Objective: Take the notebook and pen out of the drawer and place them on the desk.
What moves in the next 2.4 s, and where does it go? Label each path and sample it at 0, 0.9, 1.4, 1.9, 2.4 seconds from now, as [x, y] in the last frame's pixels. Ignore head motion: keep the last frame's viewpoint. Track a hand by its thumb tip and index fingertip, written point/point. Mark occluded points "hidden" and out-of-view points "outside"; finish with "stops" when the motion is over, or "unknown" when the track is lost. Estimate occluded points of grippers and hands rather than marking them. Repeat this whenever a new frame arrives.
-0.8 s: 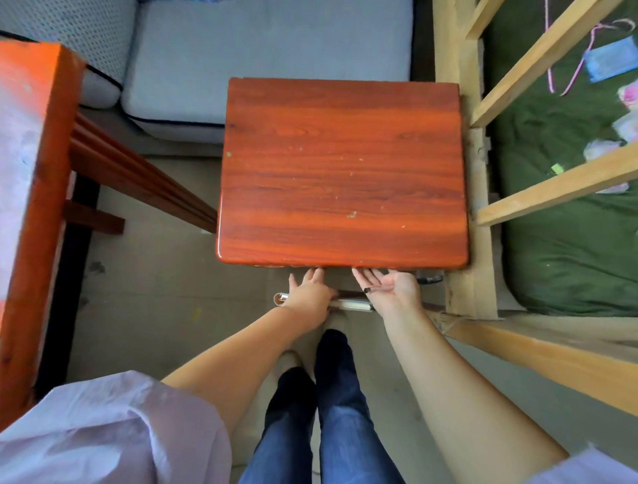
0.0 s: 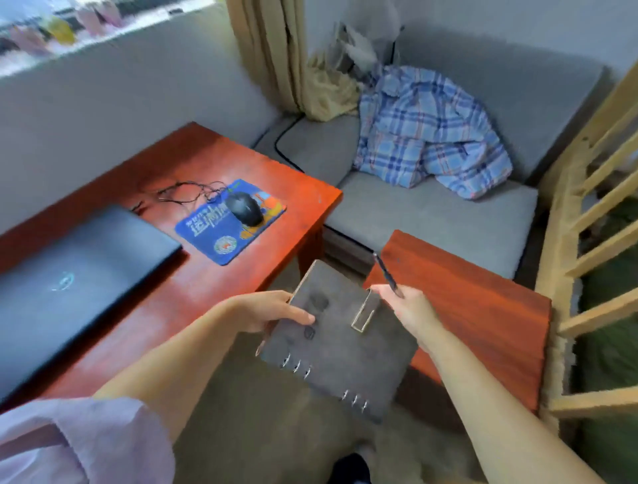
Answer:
gray ring-bound notebook: [337, 339] outside outside outside outside
black pen: [388, 275] outside outside outside outside
left hand: [311, 327]/[316, 328] outside outside outside outside
right hand: [378, 287]/[376, 302] outside outside outside outside

